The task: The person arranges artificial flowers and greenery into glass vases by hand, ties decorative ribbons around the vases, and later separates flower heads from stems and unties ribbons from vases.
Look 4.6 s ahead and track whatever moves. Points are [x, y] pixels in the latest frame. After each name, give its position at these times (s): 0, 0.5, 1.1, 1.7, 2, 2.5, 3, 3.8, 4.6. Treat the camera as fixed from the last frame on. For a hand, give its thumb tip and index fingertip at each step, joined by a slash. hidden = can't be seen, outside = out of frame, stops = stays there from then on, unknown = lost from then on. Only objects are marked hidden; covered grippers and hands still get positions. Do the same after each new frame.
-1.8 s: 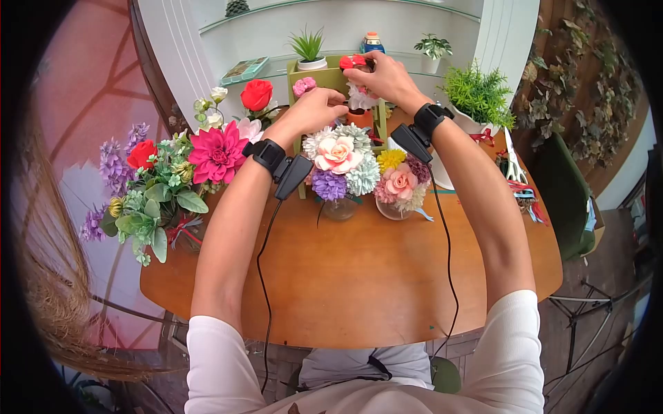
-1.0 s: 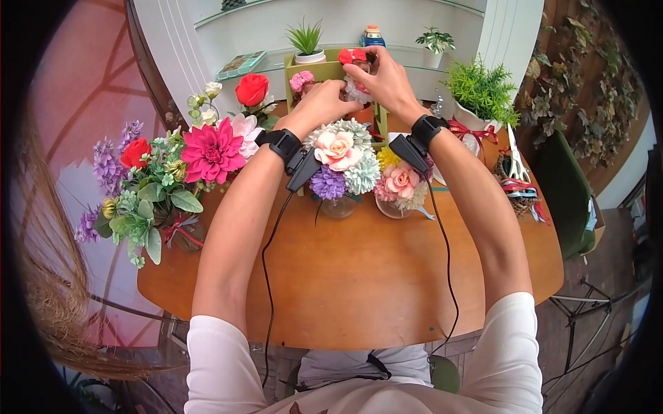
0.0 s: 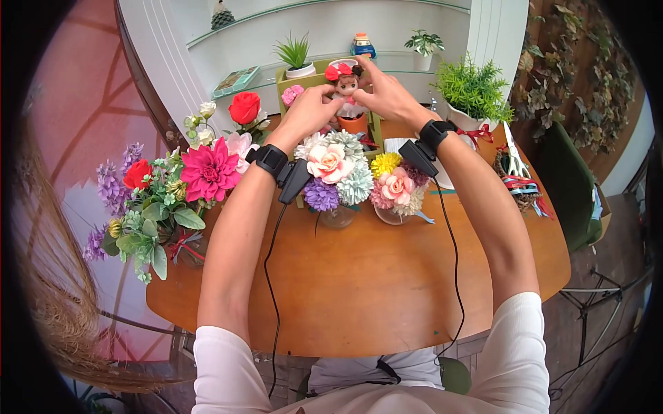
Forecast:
left hand: [345, 100]/[339, 95] [332, 110]/[335, 108] [330, 118]/[320, 121] [337, 113]/[336, 105] [338, 120]/[339, 114] [339, 117]/[338, 112] [339, 118]/[340, 111] [338, 104]/[338, 102] [333, 100]/[333, 100]
right hand: [351, 93]/[361, 59] [370, 107]/[361, 96] [374, 114]/[379, 115] [367, 116]/[364, 109] [359, 98]/[363, 93] [349, 103]/[353, 102] [359, 100]/[363, 107] [358, 101]/[358, 103] [359, 96]/[370, 109]

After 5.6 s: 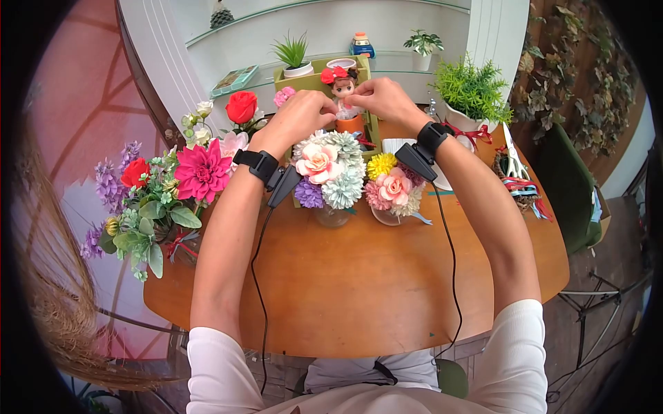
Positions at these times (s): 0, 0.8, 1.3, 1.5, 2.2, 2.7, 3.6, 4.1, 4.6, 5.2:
left hand: [332, 117]/[334, 112] [324, 112]/[323, 108] [301, 152]/[302, 143] [291, 271]/[288, 271] [262, 304]/[269, 313] [263, 304]/[270, 312] [176, 289]/[174, 281] [248, 206]/[227, 192] [240, 183]/[239, 177] [239, 172]/[235, 164]
right hand: [348, 101]/[357, 99] [356, 116]/[363, 97] [415, 157]/[408, 139] [430, 259]/[420, 241] [420, 269]/[413, 269] [421, 262]/[415, 265] stops

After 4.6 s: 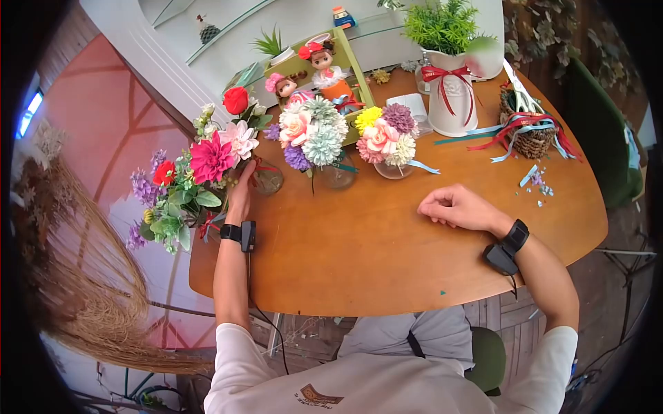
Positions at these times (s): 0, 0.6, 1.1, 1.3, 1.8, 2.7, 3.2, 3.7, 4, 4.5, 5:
large glass vase: [266, 178] [261, 170] [249, 130] [238, 121] [334, 222] hidden hidden hidden hidden hidden hidden
bouquet with magenta dahlia and red rose: [222, 142] [214, 134] [190, 86] [158, 85] [211, 158] [403, 213] [422, 195] [418, 183] [418, 183] [420, 183] [408, 168]
red printed ribbon: [263, 168] [259, 160] [242, 116] [224, 111] [325, 237] hidden hidden hidden hidden hidden hidden
left hand: [253, 163]/[252, 159] [249, 154]/[246, 149] [230, 112]/[227, 105] [209, 105]/[208, 96] [278, 210]/[279, 181] [369, 239]/[368, 215] [390, 252]/[391, 228] [366, 260]/[368, 224] [375, 257]/[375, 219] [376, 248]/[370, 207] [372, 228]/[368, 193]
right hand: [425, 210]/[423, 216] [425, 210]/[422, 215] [425, 211]/[423, 216] [426, 210]/[423, 216] [429, 203]/[426, 209] [432, 210]/[424, 193] [432, 212]/[422, 201] [452, 226]/[443, 206] [436, 256]/[428, 210] [429, 246]/[424, 212] [414, 236]/[404, 204]

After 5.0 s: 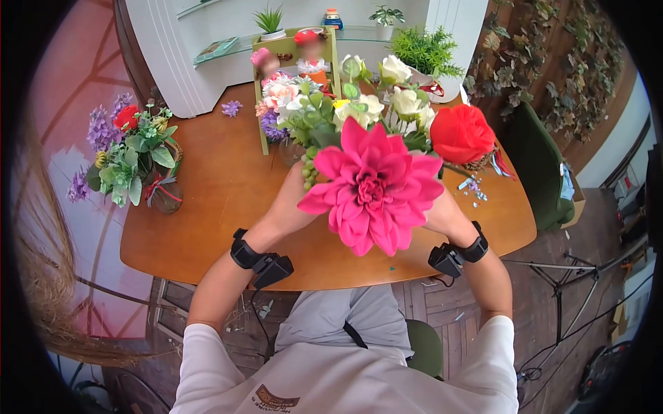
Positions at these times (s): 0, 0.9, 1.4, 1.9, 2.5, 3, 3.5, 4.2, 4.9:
bouquet with magenta dahlia and red rose: [378, 150] [251, 92] [154, 57] [211, 103] [226, 132] stops
left hand: [346, 193]/[345, 163] [242, 131]/[247, 117] [182, 81]/[189, 93] [220, 119]/[223, 127] [229, 142]/[209, 162] [190, 203]/[188, 206] [145, 181]/[142, 176] [152, 164]/[143, 162] [148, 161]/[142, 158]
right hand: [384, 202]/[380, 173] [306, 60]/[279, 71] [372, 86]/[349, 73] [419, 131]/[405, 131] [403, 148]/[393, 151] [396, 153]/[387, 156] [395, 156]/[387, 159] [390, 160]/[381, 165] [389, 160]/[381, 165]

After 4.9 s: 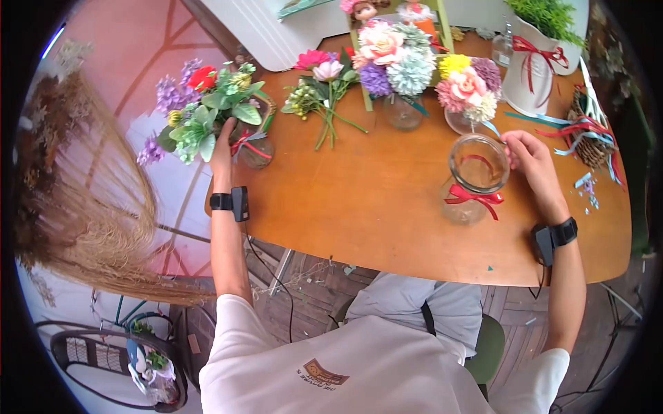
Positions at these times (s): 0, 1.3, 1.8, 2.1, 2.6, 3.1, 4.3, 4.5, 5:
bouquet with purple flowers and green leaves: [202, 109] [160, 74] [208, 27] [282, 38] [303, 62] [304, 68] [310, 72] stops
left hand: [231, 119]/[225, 117] [185, 84]/[173, 80] [226, 44]/[228, 39] [296, 55]/[295, 54] [316, 73]/[306, 65] [328, 112]/[320, 96] [330, 126]/[329, 121] stops
right hand: [511, 137]/[500, 141] [509, 137]/[500, 141] [511, 140]/[499, 143] [511, 140]/[499, 145] [508, 141]/[496, 146] [505, 144]/[496, 149] [504, 147]/[496, 149] stops

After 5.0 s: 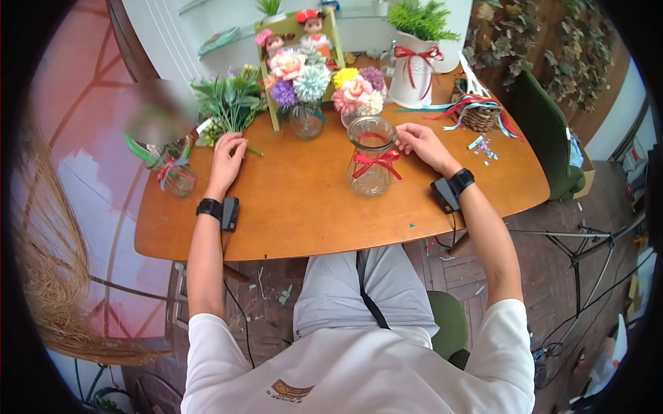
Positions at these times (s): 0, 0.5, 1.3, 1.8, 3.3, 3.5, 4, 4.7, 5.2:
red printed ribbon: [375, 161] [375, 161] [375, 161] [374, 163] [372, 178] [371, 182] [394, 171] [374, 200] [480, 115]
left hand: [244, 144]/[244, 143] [241, 142]/[240, 140] [257, 134]/[260, 130] [360, 180]/[354, 169] [340, 233]/[335, 228] [346, 240]/[339, 239] [351, 197]/[350, 198] [345, 207]/[351, 214] [354, 191]/[358, 197]
right hand: [398, 132]/[392, 137] [394, 137]/[389, 141] [396, 139]/[390, 145] [395, 178]/[395, 173] [393, 158]/[395, 144] [386, 160]/[391, 144] [412, 167]/[414, 163] [404, 200]/[399, 197] [501, 109]/[497, 117]

